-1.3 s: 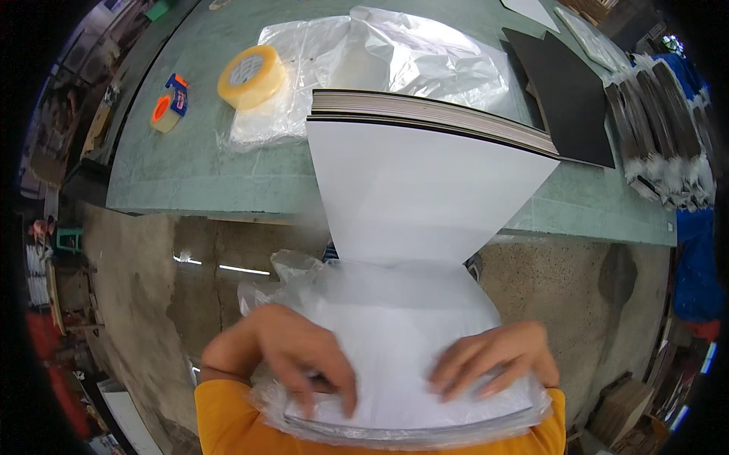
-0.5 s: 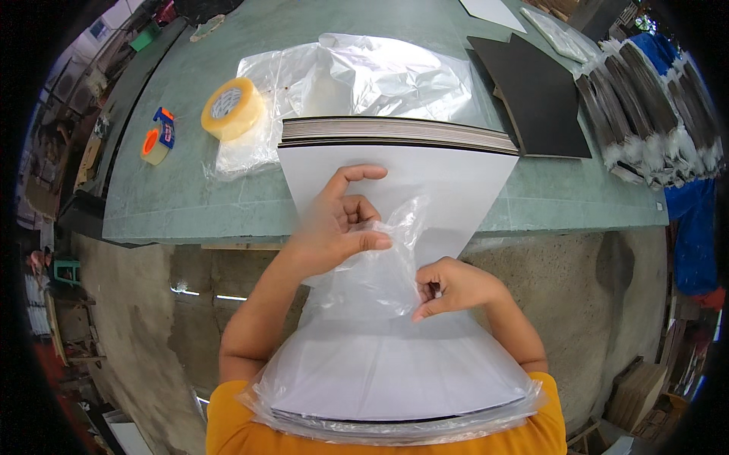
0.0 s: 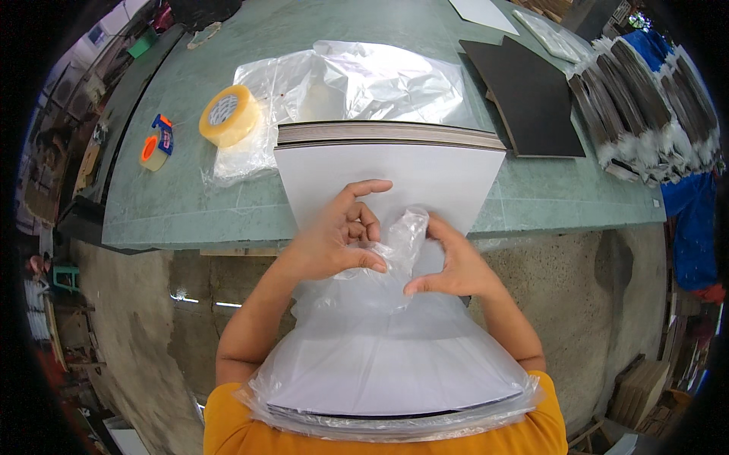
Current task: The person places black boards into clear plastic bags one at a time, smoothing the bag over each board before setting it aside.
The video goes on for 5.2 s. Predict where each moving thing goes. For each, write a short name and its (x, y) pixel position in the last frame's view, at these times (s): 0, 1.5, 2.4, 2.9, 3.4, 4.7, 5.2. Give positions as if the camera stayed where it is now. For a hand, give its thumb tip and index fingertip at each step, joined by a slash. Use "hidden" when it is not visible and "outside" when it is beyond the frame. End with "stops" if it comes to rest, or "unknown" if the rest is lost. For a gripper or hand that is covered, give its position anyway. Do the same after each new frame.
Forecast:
black and white board: (399, 191) (399, 191) (399, 191) (399, 191) (399, 191) (399, 191) (390, 349)
clear plastic bag: (382, 267) (387, 279) (401, 274) (400, 291) (388, 276) (387, 358) (389, 359)
left hand: (383, 272)/(384, 187) (380, 263)/(363, 267) (407, 305)/(406, 275) (370, 294)/(379, 297) (327, 320)/(312, 311) (304, 306)/(308, 298) (347, 296)/(351, 292)
right hand: (401, 282)/(404, 244) (429, 238)/(418, 245) (409, 290)/(405, 264) (424, 357)/(394, 350) (474, 258)/(471, 246) (486, 292)/(472, 288) (498, 204)/(484, 215)

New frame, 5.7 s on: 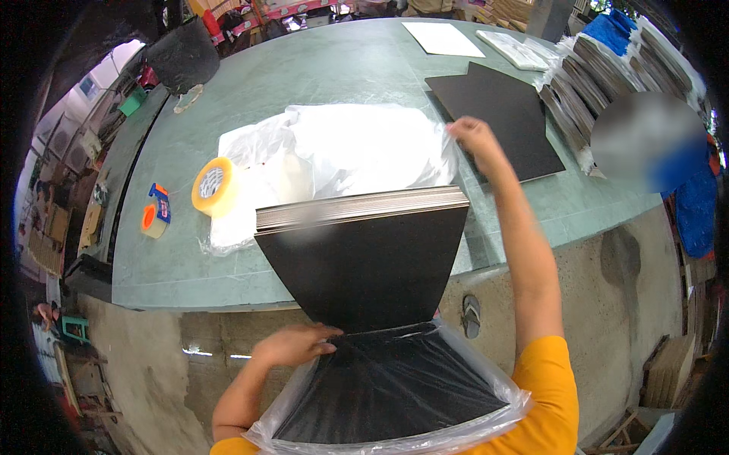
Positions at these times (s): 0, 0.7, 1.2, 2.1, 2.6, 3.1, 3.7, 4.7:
black and white board: (387, 384) (373, 399) stops
clear plastic bag: (387, 392) (375, 409) stops
clear plastic bag: (393, 148) (326, 134) (365, 305) (354, 311) (339, 305) (349, 295) (405, 313) (354, 332)
left hand: (333, 349)/(337, 333) (229, 141)/(230, 117) (320, 318)/(325, 338) (337, 287)/(350, 298) (317, 270)/(334, 271) (317, 302)/(313, 296) (260, 326)/(263, 326) (384, 360)/(381, 347)
right hand: (449, 128)/(452, 135) (527, 140)/(513, 55) (440, 274)/(414, 273) (431, 257)/(407, 244) (377, 337)/(370, 323) (392, 296)/(398, 304) (513, 260)/(496, 257) (408, 337)/(402, 278)

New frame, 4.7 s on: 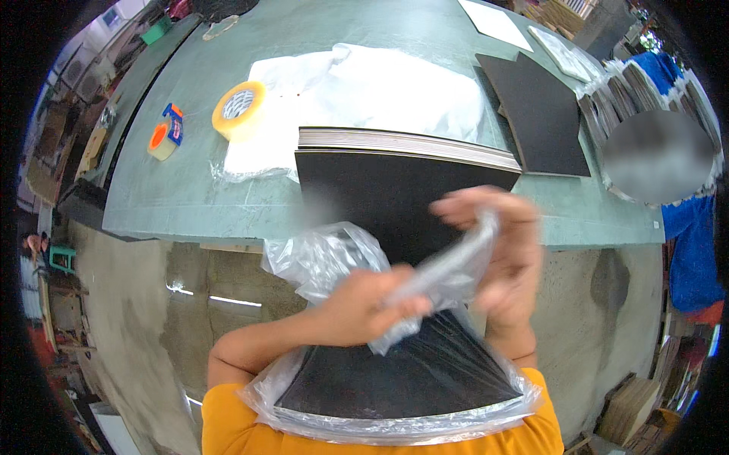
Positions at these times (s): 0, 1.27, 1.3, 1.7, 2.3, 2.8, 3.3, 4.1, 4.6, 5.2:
black and white board: (401, 210) (401, 210) (401, 210) (398, 234) (397, 349) (395, 363) (409, 359) stops
clear plastic bag: (393, 279) (338, 225) (340, 220) (397, 236) (397, 356) (396, 374) (409, 370) stops
clear plastic bag: hidden hidden hidden (310, 271) (297, 269) (291, 267) (371, 259) (408, 268) (401, 264) (374, 246)
left hand: (418, 315)/(411, 302) (242, 165)/(232, 154) (233, 156)/(224, 139) (271, 220)/(296, 187) (316, 289)/(313, 281) (375, 301)/(378, 291) (369, 220)/(361, 223) (381, 270)/(373, 263) (352, 241)/(342, 258) (276, 204)/(272, 208)
right hand: (479, 285)/(481, 220) (475, 251)/(470, 220) (470, 253)/(463, 219) (537, 249)/(541, 223) (455, 285)/(453, 283) (405, 320)/(407, 303) (408, 314)/(396, 296) (432, 279)/(424, 265) (455, 237)/(456, 251) (470, 249)/(464, 275)

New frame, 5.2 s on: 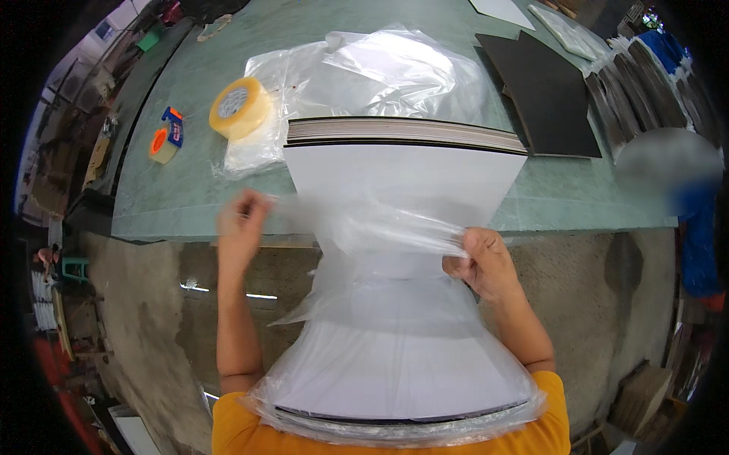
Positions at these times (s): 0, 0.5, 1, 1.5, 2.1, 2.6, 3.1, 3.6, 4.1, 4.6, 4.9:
black and white board: (401, 193) (401, 193) (401, 193) (401, 193) (400, 296) (394, 333) (394, 333) (396, 339) (403, 359) stops
clear plastic bag: (370, 239) (433, 241) (416, 284) (367, 210) (398, 292) (394, 347) (395, 346) (398, 353) (402, 371) stops
clear plastic bag: hidden hidden hidden hidden hidden hidden (414, 77) (407, 73) (396, 180) (426, 246) (426, 233)
left hand: (270, 203)/(267, 207) (386, 244)/(391, 249) (347, 346)/(353, 328) (237, 170)/(230, 134) (280, 292)/(299, 262) (316, 367)/(341, 351) (365, 45)/(361, 39) (387, 33)/(379, 36) (383, 272)/(421, 258) (400, 243)/(412, 200) (387, 198)/(400, 141)
right hand: (471, 236)/(466, 264) (448, 244)/(420, 244) (449, 310)/(471, 292) (515, 233)/(495, 193) (521, 284)/(514, 272) (504, 341)/(471, 334) (424, 317)/(404, 291) (431, 362)/(394, 333) (539, 197)/(455, 190) (490, 226)/(492, 219) (568, 237)/(499, 232)

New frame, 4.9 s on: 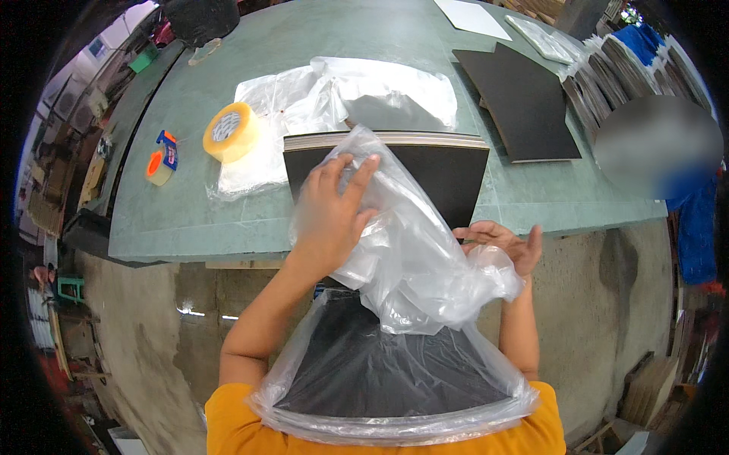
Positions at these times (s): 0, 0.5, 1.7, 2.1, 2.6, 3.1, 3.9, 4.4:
clear plastic bag: (408, 245) (371, 236) (375, 240) (399, 249) (418, 251) (363, 262) (399, 267) (356, 277)
left hand: (369, 214)/(376, 160) (425, 266)/(443, 201) (285, 195)/(293, 186) (323, 220)/(299, 191) (427, 271)/(429, 214) (260, 229)/(253, 213) (418, 277)/(405, 268) (283, 247)/(279, 238)
right hand: (545, 237)/(478, 238) (416, 257)/(416, 245) (456, 295)/(445, 266) (452, 261)/(441, 235) (435, 260)/(435, 255) (451, 255)/(443, 237) (452, 232)/(438, 244) (426, 272)/(424, 270)

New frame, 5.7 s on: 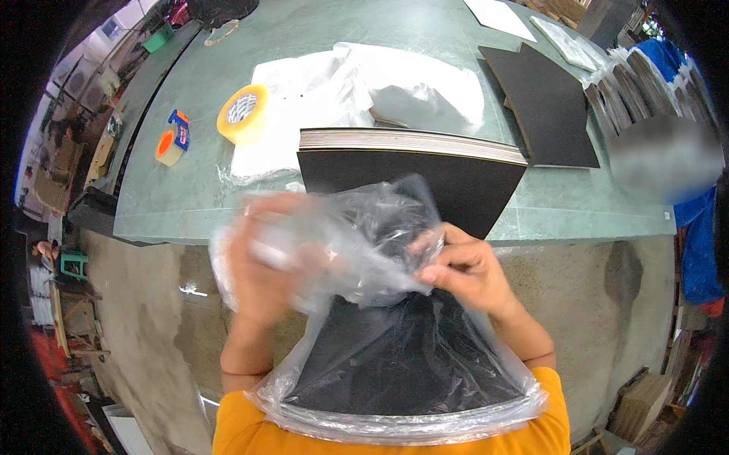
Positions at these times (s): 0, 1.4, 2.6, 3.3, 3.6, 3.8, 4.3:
black and white board: (444, 199) (444, 199) (403, 237) (398, 347) (396, 346) (400, 361) (398, 363)
clear plastic bag: (353, 245) (338, 234) (396, 258) (398, 356) (398, 399) (400, 374) (398, 374)
bunch of clear plastic bags: hidden hidden (259, 217) (294, 319) (292, 284) (282, 265) (357, 290)
left hand: (323, 234)/(302, 213) (238, 187)/(229, 171) (284, 258)/(278, 233) (323, 292)/(318, 284) (363, 396)/(379, 388) (372, 304)/(372, 297) (365, 227)/(358, 230)
right hand: (426, 279)/(422, 273) (478, 254)/(462, 217) (530, 228)/(536, 204) (462, 283)/(459, 274) (435, 385)/(399, 368) (421, 312)/(419, 297) (427, 287)/(418, 274)

